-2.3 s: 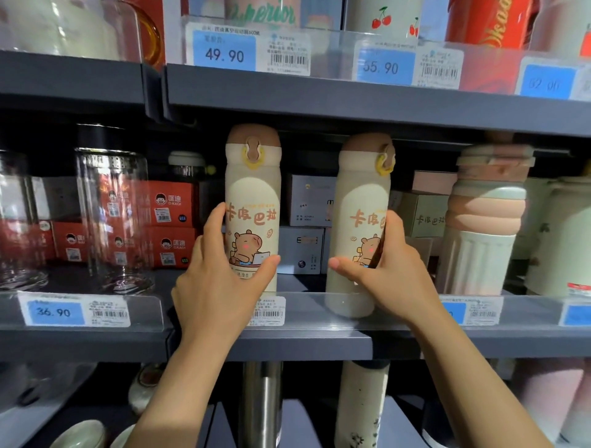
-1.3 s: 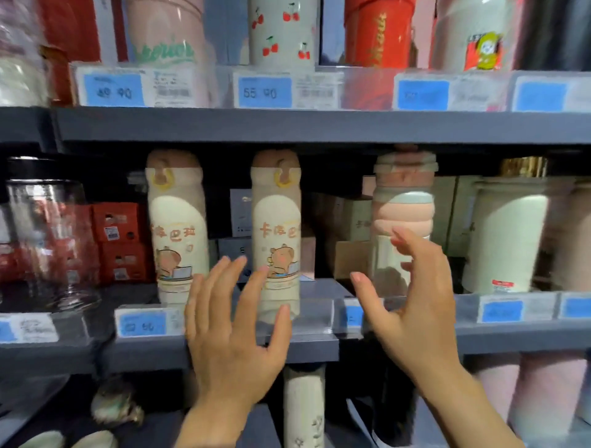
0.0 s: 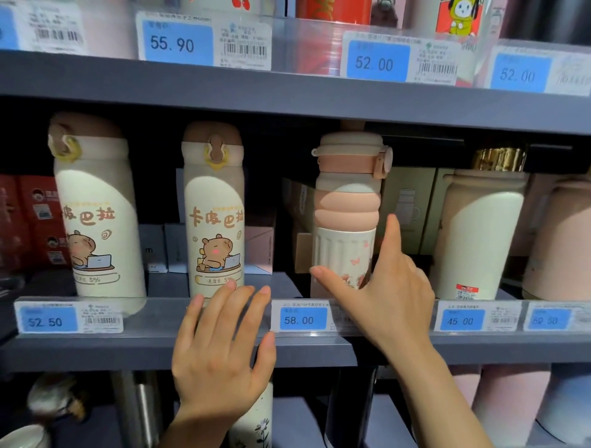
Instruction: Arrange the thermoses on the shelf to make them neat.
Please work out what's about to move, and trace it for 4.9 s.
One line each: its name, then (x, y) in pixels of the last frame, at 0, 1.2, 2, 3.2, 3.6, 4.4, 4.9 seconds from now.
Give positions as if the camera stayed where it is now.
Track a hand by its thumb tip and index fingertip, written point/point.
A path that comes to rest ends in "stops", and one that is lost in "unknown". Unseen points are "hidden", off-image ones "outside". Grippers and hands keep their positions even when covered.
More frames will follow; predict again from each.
cream FLOWERS thermos with gold cap: (478, 229) (478, 229) (461, 223) (465, 222) (468, 221) (472, 226) (472, 226)
left hand: (264, 321)/(259, 284) (263, 318)/(257, 281) (420, 320)/(398, 282) (421, 319)/(397, 280) (415, 318)/(396, 280) (412, 318)/(391, 279) (413, 319)/(389, 280)
right hand: (312, 265)/(392, 211) (301, 267)/(371, 206) (463, 264)/(505, 210) (441, 271)/(501, 215) (437, 267)/(500, 220) (568, 266)/outside (543, 267)/outside

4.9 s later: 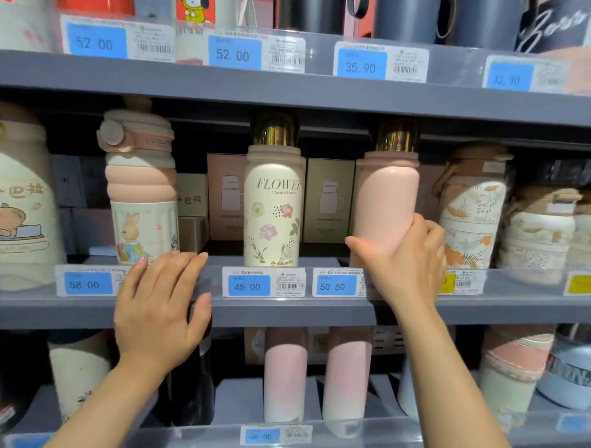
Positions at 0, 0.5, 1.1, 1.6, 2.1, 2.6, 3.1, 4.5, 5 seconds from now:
left hand: (202, 284)/(194, 251) (202, 282)/(195, 250) (202, 282)/(195, 250) (202, 282)/(195, 251) (204, 283)/(197, 251) (264, 299)/(258, 264) (425, 290)/(413, 255) (431, 293)/(413, 258) (431, 295)/(414, 260)
right hand: (347, 239)/(408, 215) (341, 231)/(404, 217) (350, 233)/(396, 211) (341, 240)/(398, 224) (340, 235)/(402, 224) (352, 239)/(420, 204) (465, 237)/(510, 189) (446, 242)/(464, 231) (453, 242)/(464, 223)

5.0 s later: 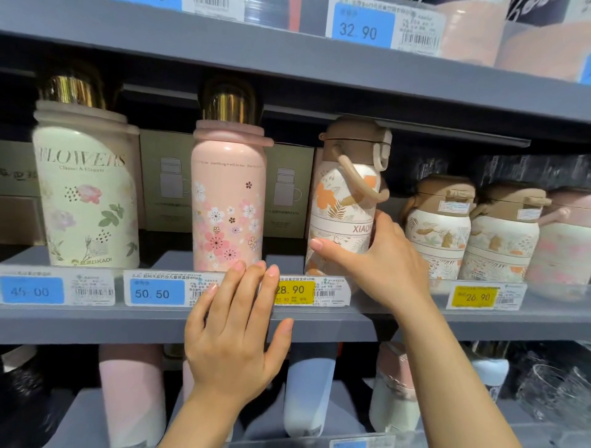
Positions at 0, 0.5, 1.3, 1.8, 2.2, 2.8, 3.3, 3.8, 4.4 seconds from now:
short leaf-print thermos with brown lid: (438, 231) (438, 231) (438, 231) (433, 235) (434, 237) (426, 236) (426, 236) (428, 236) (431, 232)
left hand: (282, 306)/(267, 262) (281, 309)/(268, 263) (280, 309)/(267, 264) (281, 308)/(268, 264) (282, 307)/(267, 264) (281, 307)/(266, 264) (281, 307)/(267, 264) (284, 305)/(265, 263) (436, 314)/(428, 270)
right hand: (309, 243)/(356, 219) (315, 251)/(346, 218) (428, 230)/(493, 197) (399, 256)/(458, 228) (410, 256)/(461, 224) (400, 254)/(465, 216) (401, 255)/(469, 210) (404, 257)/(456, 213) (508, 246)/(548, 208)

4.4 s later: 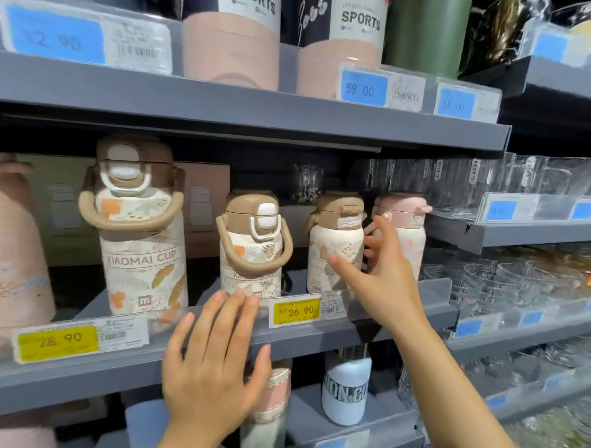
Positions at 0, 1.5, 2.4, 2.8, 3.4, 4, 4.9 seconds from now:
right hand: (329, 255)/(371, 213) (309, 269)/(368, 212) (320, 273)/(363, 213) (316, 274)/(349, 212) (302, 272)/(358, 208) (306, 270)/(365, 203) (367, 260)/(429, 218)

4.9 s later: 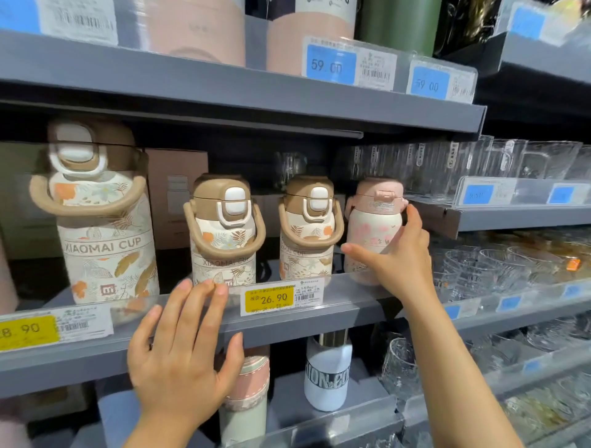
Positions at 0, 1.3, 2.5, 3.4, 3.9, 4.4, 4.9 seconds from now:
right hand: (344, 246)/(407, 204) (352, 250)/(402, 202) (350, 252)/(403, 207) outside unknown

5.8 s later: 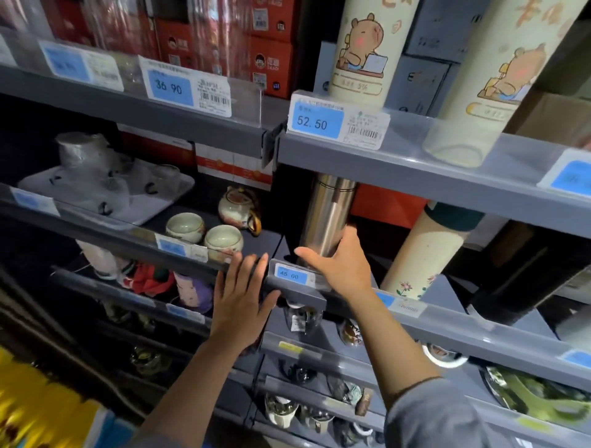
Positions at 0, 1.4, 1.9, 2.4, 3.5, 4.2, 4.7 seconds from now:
left hand: (277, 287)/(261, 258) (273, 299)/(258, 252) (272, 297)/(258, 254) (272, 297)/(258, 256) (274, 298)/(257, 257) (266, 300)/(257, 257) (268, 303)/(256, 257)
right hand: (295, 249)/(331, 245) (298, 252)/(329, 241) (300, 251)/(331, 242) (293, 250)/(334, 242) (406, 274)/(462, 252) (383, 264)/(426, 250) (382, 260)/(426, 252)

